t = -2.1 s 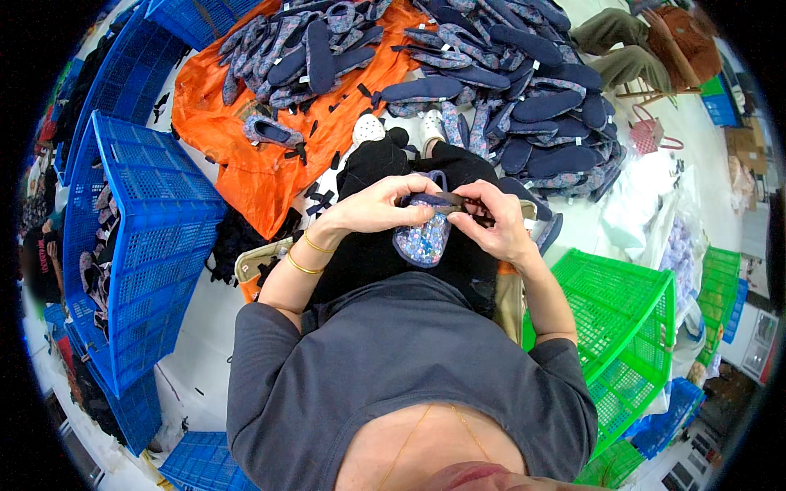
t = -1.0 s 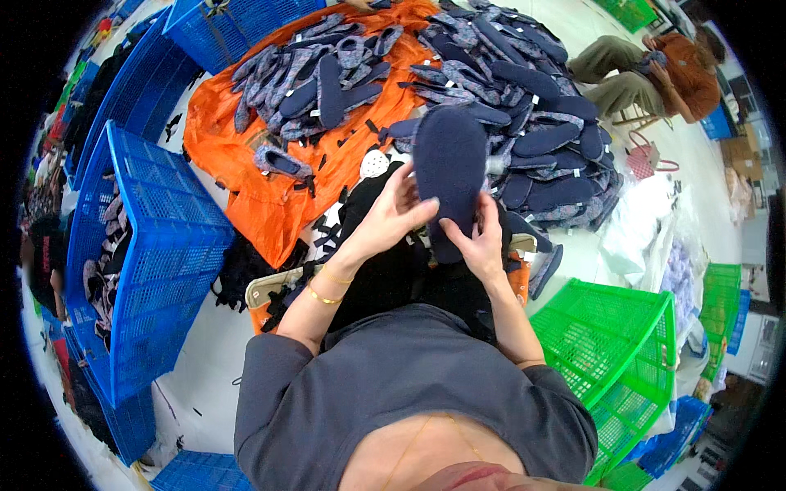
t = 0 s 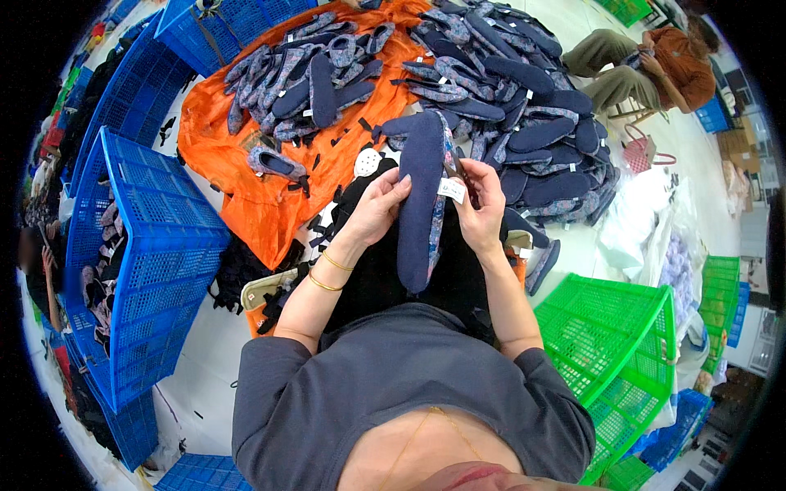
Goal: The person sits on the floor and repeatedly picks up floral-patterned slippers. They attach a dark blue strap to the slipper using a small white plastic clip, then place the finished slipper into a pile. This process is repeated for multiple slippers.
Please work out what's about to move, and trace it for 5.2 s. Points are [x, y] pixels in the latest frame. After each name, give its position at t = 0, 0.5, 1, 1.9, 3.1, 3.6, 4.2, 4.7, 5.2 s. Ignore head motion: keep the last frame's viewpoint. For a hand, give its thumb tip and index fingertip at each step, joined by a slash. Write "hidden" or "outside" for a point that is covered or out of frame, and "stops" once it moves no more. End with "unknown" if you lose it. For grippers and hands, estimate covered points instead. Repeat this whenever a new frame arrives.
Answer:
dark thread snips: [464, 176] hidden hidden hidden [472, 223] [486, 195] [463, 198] [464, 197] [489, 213]
floral slipper with navy sole: [425, 199] [424, 204] [312, 29] hidden hidden hidden hidden hidden hidden
floral slipper with navy sole: [513, 183] [513, 183] [513, 183] [528, 160] [431, 230] [426, 219] [425, 223] [425, 228] [427, 231]
navy fabric strap piece: hidden hidden hidden hidden [459, 184] [426, 187] [435, 181] [437, 183] hidden
left hand: [407, 179]/[421, 171] [412, 183]/[425, 174] [309, 64]/[329, 60] [429, 139]/[468, 145] [437, 224]/[451, 194] [438, 191]/[443, 184] [436, 179]/[448, 173] [436, 183]/[449, 175] [410, 217]/[409, 182]
right hand: [452, 181]/[462, 163] [478, 169]/[480, 163] [535, 157]/[529, 168] [539, 159]/[550, 154] [449, 234]/[449, 211] [481, 210]/[482, 190] [447, 206]/[456, 191] [448, 207]/[456, 196] [473, 219]/[467, 223]

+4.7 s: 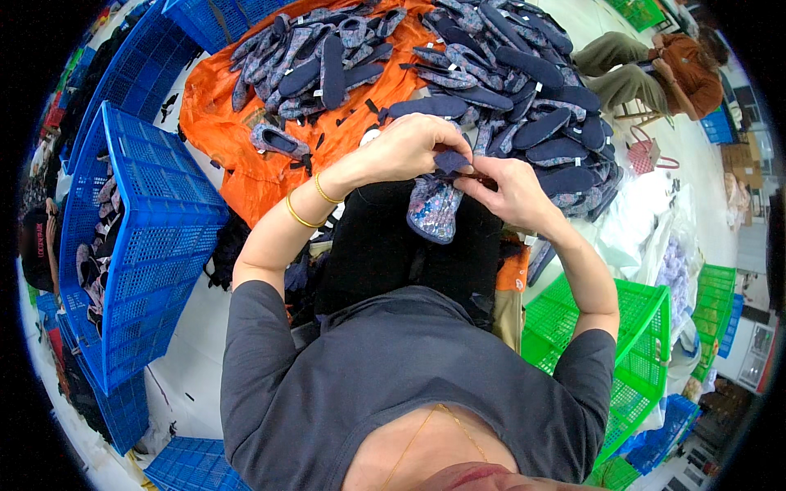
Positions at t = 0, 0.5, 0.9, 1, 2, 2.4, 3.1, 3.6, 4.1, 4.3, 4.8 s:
dark thread snips: [476, 178] [498, 197] [468, 225] [472, 223] [514, 190] [501, 183] [471, 173] [472, 168] [505, 194] [472, 217] [491, 167]
floral slipper with navy sole: [435, 206] [438, 209] [438, 219] [447, 214] [484, 151] [423, 170] [447, 172] [452, 166] [452, 168] [444, 177] [430, 200]
left hand: [449, 161]/[462, 154] [421, 194]/[422, 158] [447, 213]/[445, 196] [450, 227]/[448, 211] [416, 169]/[424, 163] [422, 153]/[421, 137] [450, 186]/[438, 153] [449, 190]/[440, 149] [447, 185]/[434, 146] [441, 181]/[438, 147] [426, 167]/[439, 168]
right hand: [460, 186]/[467, 176] [482, 202]/[475, 205] [468, 216]/[446, 224] [474, 204]/[446, 207] [474, 185]/[503, 157] [485, 180]/[496, 163] [465, 179]/[480, 156] [466, 175]/[480, 161] [462, 200]/[478, 177] [441, 215]/[444, 208] [475, 171]/[486, 157]

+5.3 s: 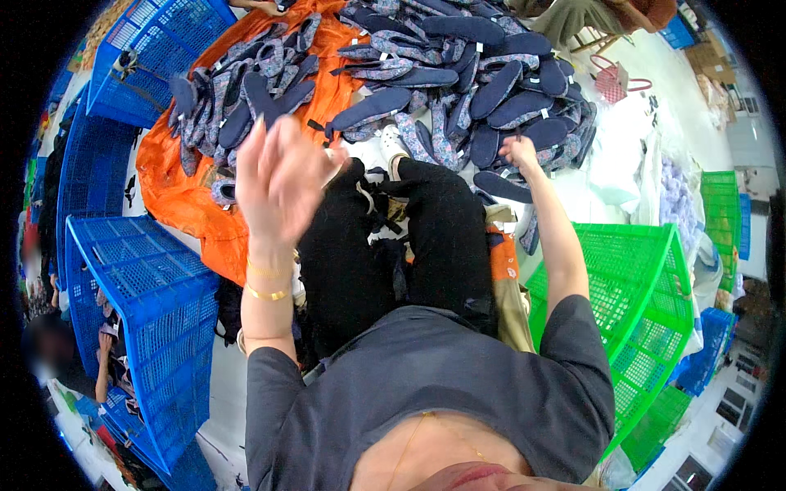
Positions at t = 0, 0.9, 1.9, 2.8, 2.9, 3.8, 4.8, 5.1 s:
dark thread snips: hidden hidden [449, 188] [447, 211] [446, 218] [448, 225] [448, 223] [418, 241]
floral slipper with navy sole: [486, 146] [471, 131] [362, 153] [389, 196] [389, 212] [391, 260] [377, 278] [376, 279]
navy fabric strap piece: hidden hidden hidden hidden hidden [391, 221] [363, 260] [358, 245]
left hand: [246, 139]/[278, 136] [309, 107]/[336, 116] [353, 108]/[347, 100] [392, 216]/[378, 183] [389, 232]/[380, 201] [382, 263]/[380, 232] [377, 251]/[380, 240] [381, 247]/[378, 230]
right hand: [509, 141]/[505, 141] [476, 135]/[481, 142] [428, 189]/[421, 184] [407, 221]/[421, 169] [408, 233]/[421, 183] [417, 249]/[419, 231] [431, 232]/[436, 210] [412, 257]/[416, 229]

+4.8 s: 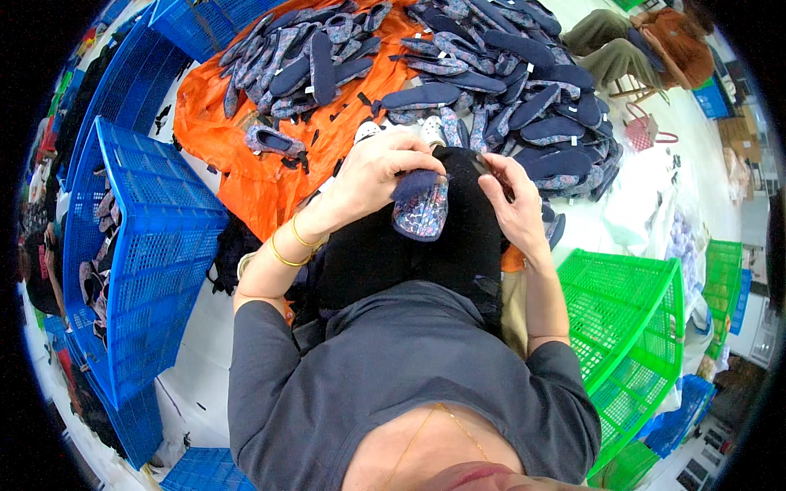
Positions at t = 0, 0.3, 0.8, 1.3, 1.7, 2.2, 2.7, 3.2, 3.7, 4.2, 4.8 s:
dark thread snips: [494, 176] [467, 180] [463, 177] [462, 183] [516, 163] [483, 179] [451, 195] hidden hidden hidden [464, 158]
floral slipper with navy sole: [420, 207] [421, 205] [422, 205] [421, 212] [425, 207] [418, 211] [414, 216] [446, 136] [448, 159] [403, 177] [407, 198]
navy fabric strap piece: [414, 184] [416, 166] [428, 167] [427, 171] [345, 144] hidden hidden hidden hidden hidden hidden
left hand: [429, 178]/[435, 168] [437, 171]/[437, 157] [437, 168]/[446, 155] [441, 176]/[446, 166] [368, 149]/[369, 133] [432, 209]/[437, 196] [425, 210]/[432, 196] [450, 238]/[464, 227] [457, 265]/[471, 256] [402, 175]/[410, 163] [398, 203]/[416, 185]
right hand: [478, 179]/[484, 163] [459, 193]/[467, 170] [449, 189]/[459, 168] [450, 192]/[460, 178] [489, 179]/[496, 162] [478, 182]/[469, 173] [440, 201]/[448, 186] [489, 188]/[460, 180] [482, 192]/[435, 187] [433, 235]/[446, 192] [452, 162]/[459, 145]

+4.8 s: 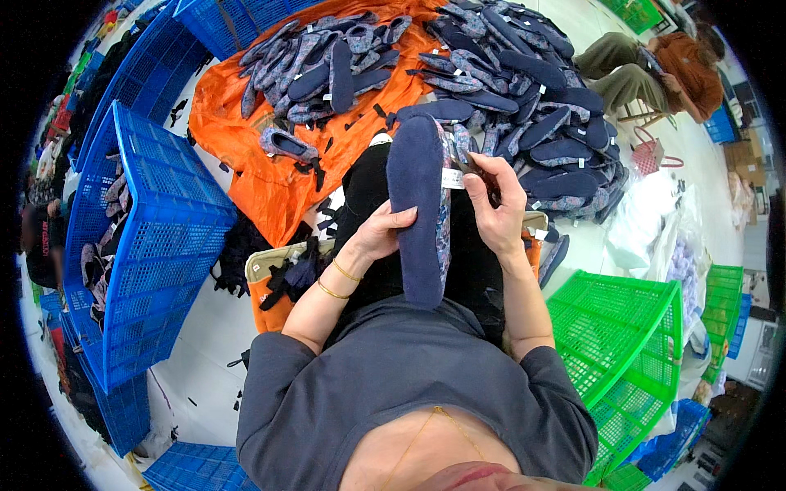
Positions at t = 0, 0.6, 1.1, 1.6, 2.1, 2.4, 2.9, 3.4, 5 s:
dark thread snips: [479, 173] [479, 181] hidden hidden hidden [508, 150] [512, 159] [492, 178] [518, 150]
floral slipper with navy sole: [420, 209] [428, 219] [425, 184] hidden hidden hidden hidden hidden hidden
floral slipper with navy sole: [490, 146] [490, 146] [490, 146] [490, 146] [506, 111] [511, 56] [477, 144] [454, 192] [445, 189]
left hand: [412, 212]/[430, 196] [413, 223]/[441, 207] [411, 161]/[419, 157] [428, 137]/[433, 132] [435, 138]/[438, 132] [432, 129]/[427, 111] [452, 187]/[451, 137] [463, 211]/[431, 186] [470, 196]/[477, 180]
right hand: [467, 176]/[474, 161] [465, 189]/[474, 171] [516, 153]/[519, 159] [519, 188]/[519, 191] [480, 175]/[488, 174] [497, 155]/[501, 145] [491, 164]/[480, 157] [470, 199]/[465, 181] [479, 157]/[477, 156]

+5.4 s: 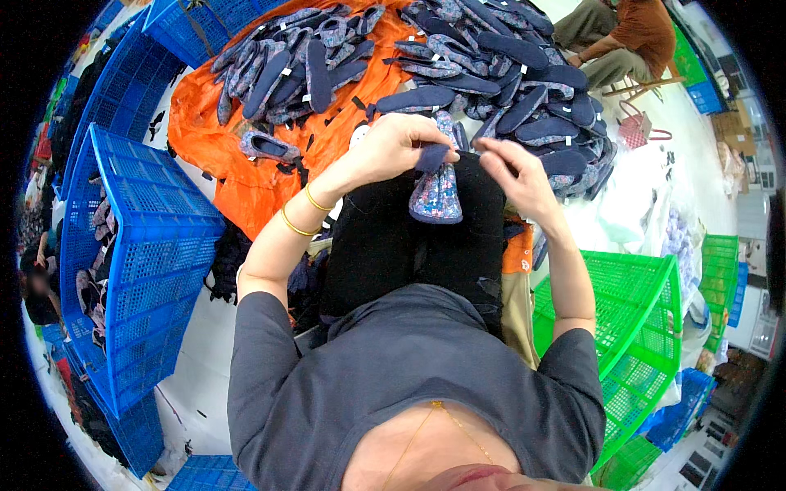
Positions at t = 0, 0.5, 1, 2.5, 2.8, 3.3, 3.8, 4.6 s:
dark thread snips: [491, 156] [475, 184] hidden [509, 161] [494, 171] [459, 210] [431, 202] [435, 211]
floral slipper with navy sole: [436, 193] [436, 194] [437, 206] [435, 200] [435, 200] [416, 225] stops
navy fabric strap piece: [431, 157] [431, 152] [441, 179] [388, 129] hidden hidden hidden hidden
left hand: [446, 160]/[450, 151] [451, 157]/[452, 152] [453, 178]/[460, 170] [408, 146]/[410, 138] [410, 186]/[419, 150] [420, 214]/[424, 204] [418, 219]/[419, 209] [422, 231]/[424, 211]
right hand: [486, 157]/[485, 141] [467, 194]/[471, 173] [500, 153]/[493, 141] [487, 172]/[493, 153] [487, 182]/[482, 177] [443, 214]/[448, 198] [431, 212]/[435, 192] [436, 220]/[441, 202]

